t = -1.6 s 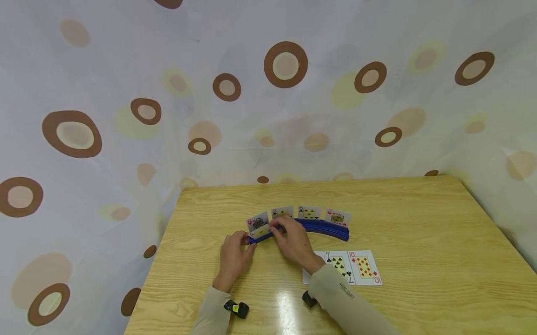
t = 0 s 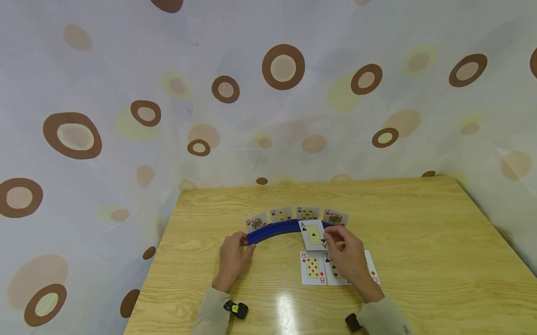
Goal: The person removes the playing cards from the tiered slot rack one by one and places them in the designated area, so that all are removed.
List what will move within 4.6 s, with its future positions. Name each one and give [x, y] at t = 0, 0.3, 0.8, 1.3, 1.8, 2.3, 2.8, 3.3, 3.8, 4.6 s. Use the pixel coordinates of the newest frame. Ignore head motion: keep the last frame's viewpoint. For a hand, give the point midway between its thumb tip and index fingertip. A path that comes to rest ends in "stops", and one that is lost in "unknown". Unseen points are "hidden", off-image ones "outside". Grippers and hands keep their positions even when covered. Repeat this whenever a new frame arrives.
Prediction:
ace of clubs playing card: [313, 234] [317, 240] [335, 251] [354, 255] [371, 262] [382, 264] [385, 262] [387, 262] [387, 264] hidden
right hand: [328, 231] [332, 235] [349, 244] [367, 249] [384, 255] [396, 258] [400, 255] [402, 255] [403, 256] [374, 244]

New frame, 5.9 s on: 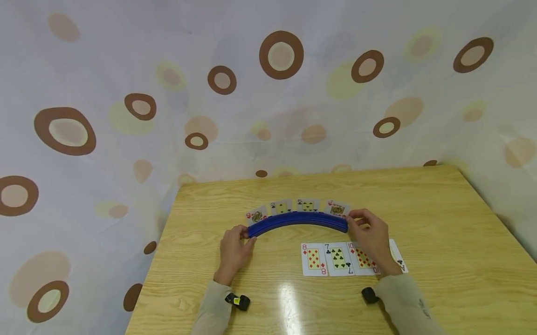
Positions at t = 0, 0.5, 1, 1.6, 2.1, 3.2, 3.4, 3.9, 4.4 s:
jack of hearts playing card: [336, 210] [340, 209] [338, 216] [335, 233] [329, 252] [319, 292] stops
right hand: [350, 215] [353, 215] [353, 223] [349, 240] [344, 257] [334, 291] stops

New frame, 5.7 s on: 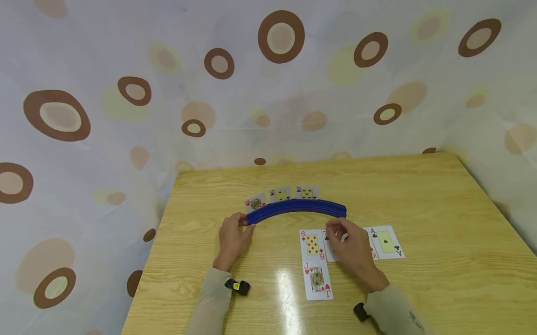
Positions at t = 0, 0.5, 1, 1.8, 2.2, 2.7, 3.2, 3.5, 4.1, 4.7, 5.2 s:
five of clubs playing card: [307, 194] [307, 194] [307, 194] [316, 197] [324, 211] [331, 234] [343, 251] [343, 257] [344, 265] [342, 277] [346, 282]

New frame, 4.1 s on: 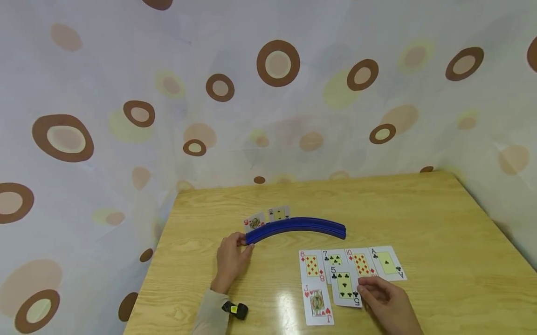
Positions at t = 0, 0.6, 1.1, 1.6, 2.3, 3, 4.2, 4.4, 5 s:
five of clubs playing card: [345, 285] [343, 298] [347, 302] [344, 298] [343, 306] stops
right hand: [360, 281] [358, 288] [361, 292] [359, 290] [351, 278] [323, 251] [297, 220] stops

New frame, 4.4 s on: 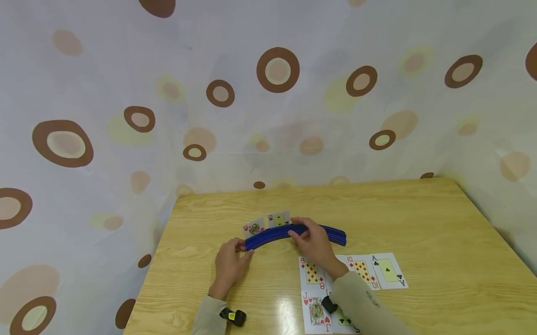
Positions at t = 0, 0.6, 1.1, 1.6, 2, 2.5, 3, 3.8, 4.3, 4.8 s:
two of spades playing card: [279, 220] [278, 223] [282, 221] [288, 220] [298, 233] [319, 256] [335, 271] [351, 280] [364, 287] [373, 302]
right hand: [295, 224] [293, 223] [297, 219] [304, 221] [314, 230] [335, 250] [353, 265] [367, 275] [380, 281] [389, 296]

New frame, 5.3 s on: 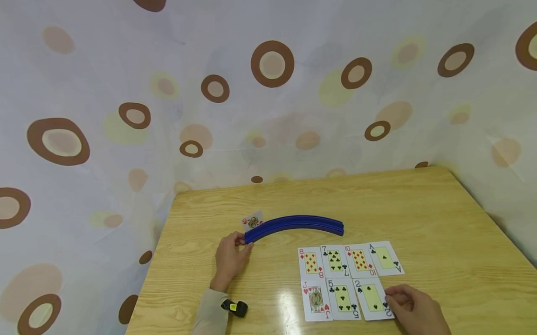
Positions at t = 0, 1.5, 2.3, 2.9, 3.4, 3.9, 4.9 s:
right hand: [387, 290] [376, 280] [344, 254] [319, 226] [295, 222] [278, 222] [269, 219]

